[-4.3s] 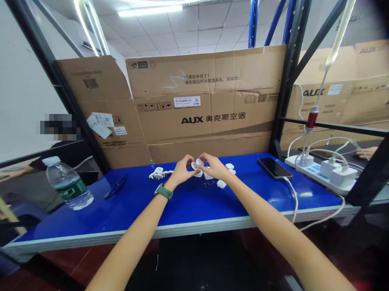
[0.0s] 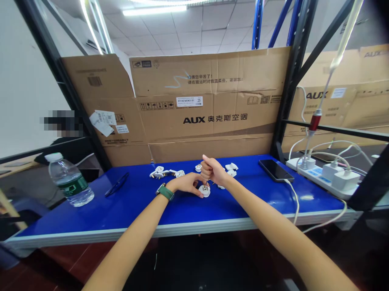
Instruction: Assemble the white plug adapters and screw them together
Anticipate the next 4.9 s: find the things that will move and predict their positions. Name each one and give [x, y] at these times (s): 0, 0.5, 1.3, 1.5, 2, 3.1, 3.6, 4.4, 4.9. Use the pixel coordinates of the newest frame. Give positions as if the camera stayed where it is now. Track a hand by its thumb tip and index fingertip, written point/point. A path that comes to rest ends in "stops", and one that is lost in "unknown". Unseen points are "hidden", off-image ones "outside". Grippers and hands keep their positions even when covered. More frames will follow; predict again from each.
right hand: [204, 156]/[212, 169] [202, 157]/[211, 170] [201, 157]/[210, 170] [201, 156]/[209, 168] [197, 162]/[202, 170] [198, 161]/[201, 168] [199, 161]/[199, 172] stops

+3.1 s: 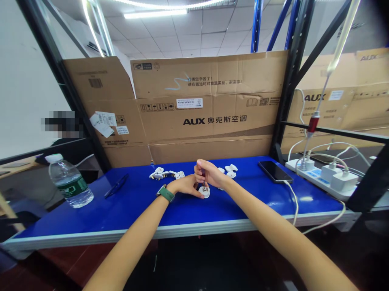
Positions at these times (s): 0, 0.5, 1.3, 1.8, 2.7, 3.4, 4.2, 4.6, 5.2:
right hand: [198, 162]/[201, 169] [199, 162]/[199, 174] [199, 164]/[199, 174] [197, 163]/[197, 174] [198, 162]/[199, 174] [198, 163]/[200, 172] [201, 159]/[201, 170] [208, 151]/[206, 167] [202, 157]/[203, 169]

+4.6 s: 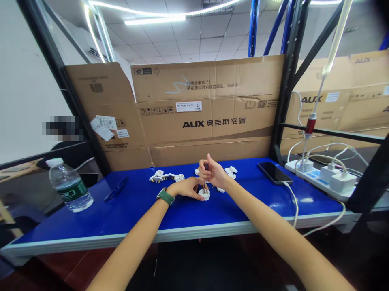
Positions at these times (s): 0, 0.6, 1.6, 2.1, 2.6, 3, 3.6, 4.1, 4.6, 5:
right hand: [208, 153]/[205, 170] [202, 159]/[202, 171] [200, 164]/[197, 169] [200, 161]/[198, 171] [199, 165]/[199, 172] [199, 164]/[195, 170] [199, 164]/[200, 168] [200, 161]/[198, 169] [202, 158]/[203, 169] [204, 156]/[205, 167]

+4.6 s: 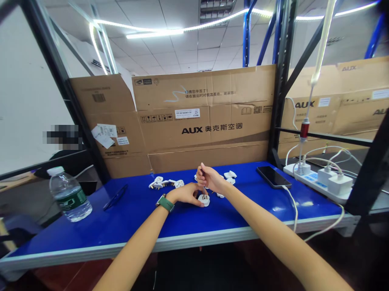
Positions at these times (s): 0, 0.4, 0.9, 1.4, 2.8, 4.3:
white three-pin plug adapter: [204, 200] [204, 200] [204, 200] [204, 200] [197, 174] [197, 177]
small screwdriver: [204, 182] [204, 182] [203, 183] [204, 183] [210, 168] [237, 180]
left hand: [204, 208]/[208, 199] [204, 209]/[207, 198] [205, 209]/[208, 198] [204, 208]/[208, 199] [199, 179]/[198, 173] [203, 182]/[198, 174]
right hand: [201, 163]/[202, 174] [203, 161]/[204, 173] [201, 164]/[202, 175] [202, 164]/[203, 174] [203, 165]/[205, 169] [215, 174]/[218, 170]

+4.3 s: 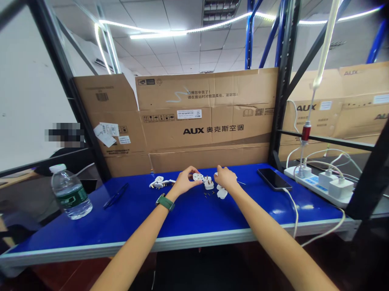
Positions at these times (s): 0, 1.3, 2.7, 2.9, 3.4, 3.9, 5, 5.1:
small screwdriver: [237, 181] [217, 192] stops
left hand: [203, 183]/[198, 175] [206, 184]/[202, 174] [203, 179]/[201, 173] [203, 178]/[200, 174] [203, 179]/[200, 174] [200, 175]/[200, 174] stops
right hand: [216, 175]/[218, 171] [203, 168]/[203, 176] [202, 170]/[204, 174] [202, 169]/[202, 174] [203, 169]/[204, 174] [202, 169]/[203, 174] [203, 176]/[204, 175] [202, 177]/[204, 176]

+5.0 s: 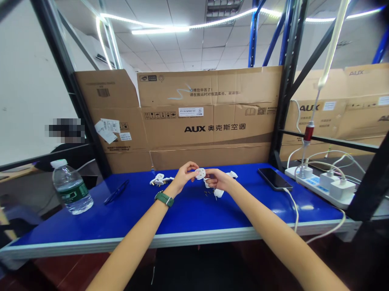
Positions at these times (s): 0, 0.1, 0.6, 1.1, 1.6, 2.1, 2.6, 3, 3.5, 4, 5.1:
white three-pin plug adapter: [201, 173] [200, 173] [200, 173] [199, 173] [199, 175] [197, 172] [193, 166] [190, 170] [190, 181] [178, 179] [174, 182]
small screwdriver: [215, 191] [215, 191] [213, 192] [212, 192] [211, 190] [212, 190] [217, 182] [220, 180] [220, 179] hidden hidden
left hand: [201, 172]/[198, 169] [201, 172]/[198, 169] [200, 172]/[199, 168] [198, 171]/[198, 167] [198, 174]/[197, 168] [197, 170]/[196, 165] [193, 167]/[193, 162] [195, 172]/[192, 169] [191, 183]/[190, 180] [177, 180]/[177, 177] [199, 181]/[202, 174]
right hand: [204, 174]/[205, 173] [203, 175]/[205, 174] [203, 173]/[205, 174] [203, 175]/[204, 174] [200, 176]/[201, 175] [203, 174]/[204, 175] [205, 168]/[208, 172] [207, 164]/[209, 167] [219, 177]/[214, 176] [213, 191]/[210, 190] [207, 167]/[211, 170]

